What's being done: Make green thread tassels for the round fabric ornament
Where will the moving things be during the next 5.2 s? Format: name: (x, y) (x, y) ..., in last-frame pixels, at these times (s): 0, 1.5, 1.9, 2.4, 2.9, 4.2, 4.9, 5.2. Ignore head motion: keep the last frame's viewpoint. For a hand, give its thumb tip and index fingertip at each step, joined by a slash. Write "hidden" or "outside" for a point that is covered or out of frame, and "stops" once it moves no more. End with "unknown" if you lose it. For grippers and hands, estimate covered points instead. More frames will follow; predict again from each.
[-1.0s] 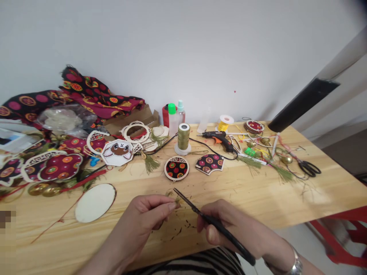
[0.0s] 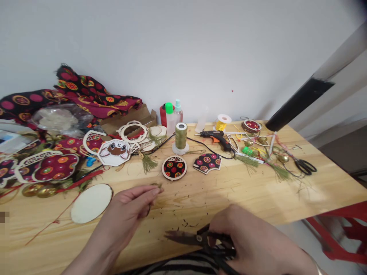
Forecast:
large black scissors: (206, 241) (257, 185) stops
green thread bundle: (159, 188) (161, 189) (160, 191) (161, 189) (167, 195) (173, 197) (177, 201) (174, 199)
left hand: (161, 190)/(161, 191) (164, 191)/(165, 192) (165, 192)/(165, 195) (165, 190)/(166, 194) (172, 193)/(173, 201) (175, 194)/(176, 202) (180, 200)/(182, 208) (179, 199)/(178, 210)
right hand: (215, 267)/(224, 256) (210, 179)/(209, 187) (201, 178)/(198, 182) (208, 187)/(207, 195) (183, 199)/(179, 204) (184, 199)/(181, 196) (186, 195)/(187, 204) (190, 193)/(187, 195)

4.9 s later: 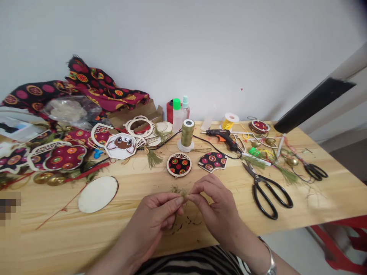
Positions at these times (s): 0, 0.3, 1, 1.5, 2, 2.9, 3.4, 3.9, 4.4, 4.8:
green thread bundle: (182, 198) (179, 195) (182, 199) (184, 201) (177, 194) (185, 205) (190, 200) (198, 189) (183, 186) (172, 177)
left hand: (185, 197)/(187, 205) (184, 195)/(183, 207) (187, 200)/(187, 209) (188, 201)/(188, 215) (180, 192)/(183, 198) (191, 206)/(190, 222) (181, 194)/(185, 184) (158, 186)/(160, 180) (187, 189)/(194, 179) (175, 179)/(178, 180)
right hand: (192, 192)/(192, 201) (195, 190)/(193, 192) (192, 196)/(192, 202) (192, 195)/(192, 200) (190, 193)/(189, 191) (186, 207)/(190, 206) (195, 189)/(199, 195) (203, 172)/(208, 180) (189, 176)/(188, 187) (180, 184)/(162, 174)

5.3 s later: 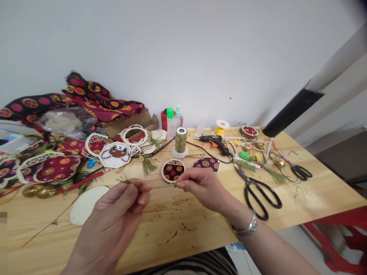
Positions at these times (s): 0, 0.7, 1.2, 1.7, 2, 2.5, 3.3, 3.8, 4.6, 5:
large black scissors: (256, 189) (256, 189) (256, 189) (256, 189) (256, 189) (256, 189) (255, 190) (241, 198) (202, 220) (204, 222)
green thread bundle: (148, 186) (146, 186) (168, 183) (172, 195) (172, 199) (169, 215) (167, 220) (165, 220) (167, 219) (168, 218)
left hand: (141, 185)/(138, 186) (125, 188)/(123, 189) (117, 184)/(117, 167) (175, 189)/(185, 190) (176, 195)/(185, 197) (176, 196)/(179, 202) (172, 196)/(174, 198) (173, 195)/(176, 197) stops
right hand: (177, 184)/(175, 188) (185, 171)/(184, 176) (182, 177)/(179, 184) (181, 192)/(179, 207) (180, 193)/(178, 204) (190, 173)/(182, 173) (262, 192)/(258, 185) unknown

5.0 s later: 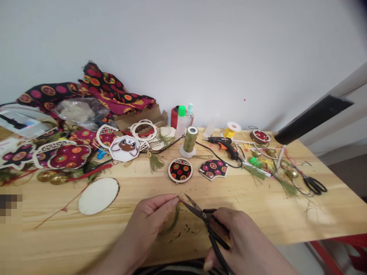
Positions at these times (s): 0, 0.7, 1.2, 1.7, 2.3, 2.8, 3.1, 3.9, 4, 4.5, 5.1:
large black scissors: (212, 228) (207, 225) (213, 241) (261, 223) (273, 198) (274, 202) stops
green thread bundle: (175, 219) (175, 223) (176, 217) (173, 215) (173, 215) (173, 215) (173, 215) (173, 215) (173, 215) (171, 208) (180, 205)
left hand: (181, 198)/(185, 199) (185, 204)/(192, 201) (176, 195)/(178, 194) (165, 187)/(166, 184) (166, 190)/(168, 188) (168, 194)/(169, 191) (170, 194)/(173, 192) (176, 181)/(182, 183) (175, 177)/(181, 179) (172, 172)/(177, 171) (186, 185)/(193, 184)
right hand: (212, 252)/(212, 243) (200, 239)/(210, 242) (216, 262)/(223, 262) (266, 233)/(265, 231) (272, 195)/(269, 194) (225, 185)/(223, 193) (202, 206)/(201, 213) (200, 203)/(192, 183) (198, 204)/(190, 185) (191, 202)/(191, 195) (191, 203)/(190, 200)

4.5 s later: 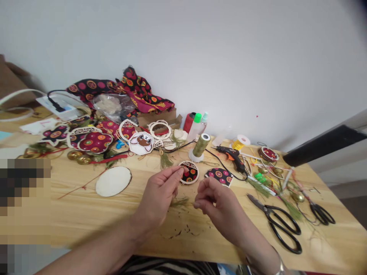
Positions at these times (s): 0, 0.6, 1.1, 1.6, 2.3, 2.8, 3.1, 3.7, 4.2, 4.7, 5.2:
green thread bundle: (179, 202) (187, 202) (180, 202) (179, 201) (179, 206) (178, 207) (177, 207) (176, 207) (197, 196) (196, 193) (196, 197)
left hand: (185, 170)/(188, 170) (196, 184)/(201, 185) (188, 174)/(188, 174) (186, 175)/(186, 175) (196, 179)/(199, 181) (198, 187)/(200, 190) (197, 186)/(198, 189) (189, 181)/(192, 183) (202, 191)/(204, 197) (199, 189)/(199, 194) (202, 192)/(203, 197)
right hand: (197, 201)/(198, 195) (197, 202)/(197, 198) (222, 198)/(218, 204) (236, 194)/(235, 200) (212, 206)/(204, 215) (208, 191)/(207, 196) (214, 189)/(213, 193) (220, 197)/(219, 205) (201, 197)/(199, 201) (213, 188)/(210, 188) (200, 195)/(200, 199)

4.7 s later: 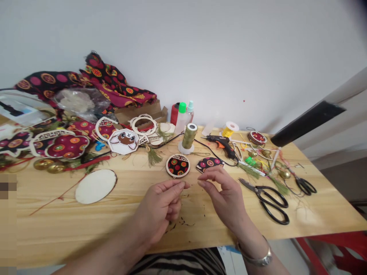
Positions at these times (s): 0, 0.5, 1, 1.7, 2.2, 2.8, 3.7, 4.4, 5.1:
left hand: (187, 182)/(188, 188) (190, 185)/(193, 190) (191, 185)/(192, 193) (191, 185)/(193, 193) (192, 187)/(194, 198) (192, 187)/(194, 196) (192, 186)/(190, 197) (192, 187)/(193, 192) (191, 186)/(194, 189)
right hand: (202, 179)/(199, 180) (189, 189)/(189, 192) (195, 184)/(195, 190) (193, 189)/(190, 192) (197, 186)/(196, 193) (196, 188)/(191, 191) (198, 193)/(189, 192) (199, 189)/(194, 192) (185, 196)/(183, 208)

